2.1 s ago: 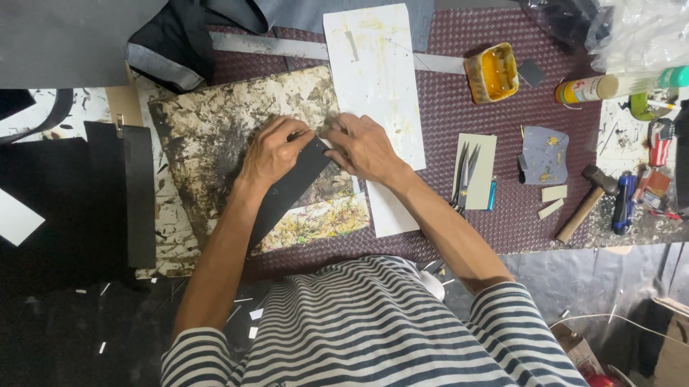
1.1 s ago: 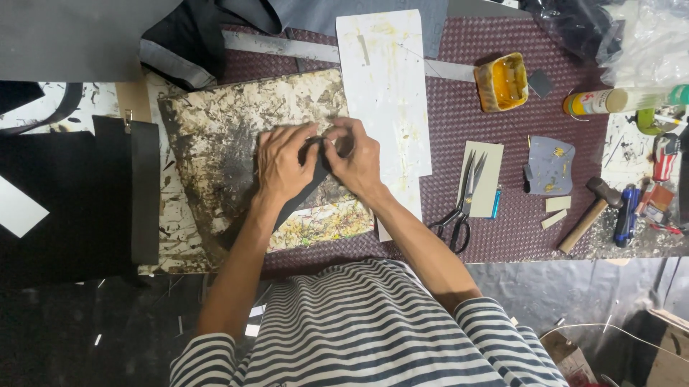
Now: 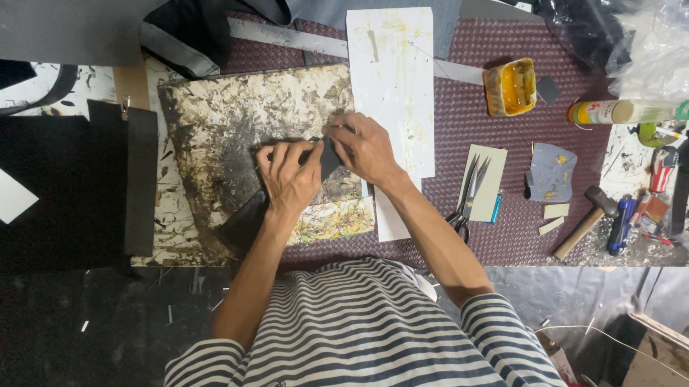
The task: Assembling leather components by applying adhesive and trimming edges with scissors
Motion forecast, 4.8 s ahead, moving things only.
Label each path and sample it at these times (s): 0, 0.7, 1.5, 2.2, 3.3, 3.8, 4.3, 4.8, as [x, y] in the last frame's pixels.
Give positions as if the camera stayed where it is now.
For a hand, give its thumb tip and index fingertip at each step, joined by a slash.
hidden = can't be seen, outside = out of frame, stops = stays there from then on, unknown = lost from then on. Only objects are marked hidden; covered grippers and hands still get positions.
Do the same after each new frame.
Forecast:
black rectangular leather piece: [278, 193] [275, 196] [275, 195] [284, 196] [288, 236] [300, 237] [302, 244] [303, 249]
left hand: [312, 153]/[321, 146] [310, 156]/[322, 152] [313, 158]/[320, 159] [321, 151]/[319, 129] [324, 212]/[302, 175] [301, 234]/[268, 189] [307, 247]/[272, 197] [311, 254]/[279, 199]
right hand: [329, 136]/[327, 137] [330, 140]/[328, 141] [335, 144]/[329, 140] [330, 164]/[352, 135] [330, 206]/[329, 197] [327, 229]/[327, 216] [341, 224]/[329, 217] [367, 210]/[343, 206]

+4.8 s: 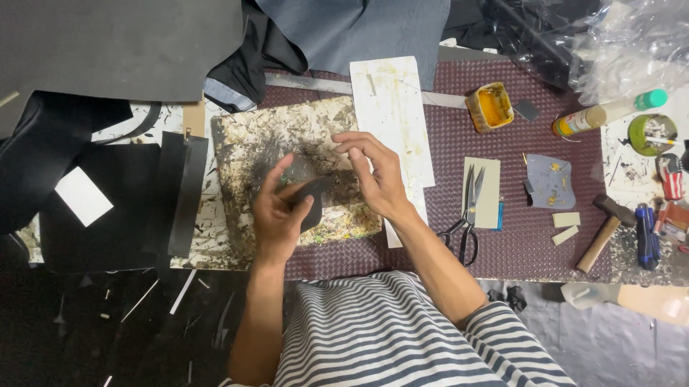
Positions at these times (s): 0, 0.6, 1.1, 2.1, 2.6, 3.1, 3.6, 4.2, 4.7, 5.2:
black rectangular leather piece: [310, 201] [335, 194] [345, 211] [344, 210] [346, 211] [346, 210] [345, 213] [344, 214] [339, 213] [338, 212]
left hand: [316, 204]/[292, 159] [309, 182]/[279, 151] [314, 187]/[299, 165] [303, 181]/[298, 169] [316, 181]/[307, 163] [290, 175]/[290, 167] [305, 203]/[284, 185] [301, 208]/[294, 204] stops
right hand: [353, 147]/[337, 152] [348, 213]/[346, 200] [325, 193]/[322, 187] [321, 187]/[321, 181] [322, 188]/[321, 181] [322, 190]/[322, 182] [300, 187]/[296, 183] [304, 193]/[307, 195] [300, 194]/[300, 196] [299, 190]/[300, 195]

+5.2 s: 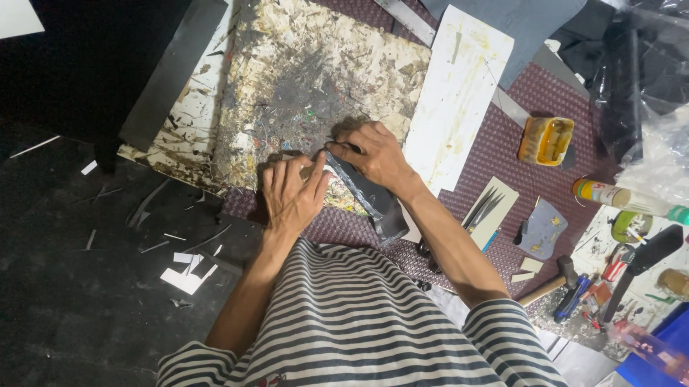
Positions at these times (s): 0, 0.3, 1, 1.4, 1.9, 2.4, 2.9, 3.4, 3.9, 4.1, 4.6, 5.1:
left hand: [330, 172]/[322, 157] [331, 172]/[323, 157] [332, 173]/[322, 156] [332, 172]/[322, 155] [332, 174]/[321, 153] [327, 176]/[322, 157] [327, 175]/[323, 164] [323, 172]/[332, 163] [324, 162]/[337, 149] [322, 161]/[337, 147] [327, 155]/[342, 141] [305, 157]/[326, 145]
right hand: [338, 148]/[333, 151] [341, 148]/[334, 151] [339, 147]/[333, 150] [340, 148]/[332, 150] [349, 143]/[339, 144] [350, 139]/[337, 142] [352, 139]/[342, 141] [357, 144]/[349, 140] [359, 139]/[348, 140] [367, 137]/[357, 130] [355, 154]/[355, 149] [357, 152]/[358, 145]

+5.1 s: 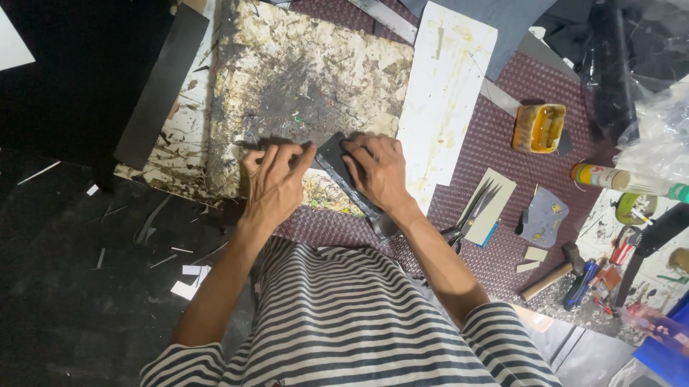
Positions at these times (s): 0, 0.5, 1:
left hand: [292, 163]/[313, 150] [289, 169]/[311, 161] [325, 163]/[322, 142]
right hand: [342, 155]/[343, 147] [364, 154]/[369, 147] [389, 219]/[391, 207]

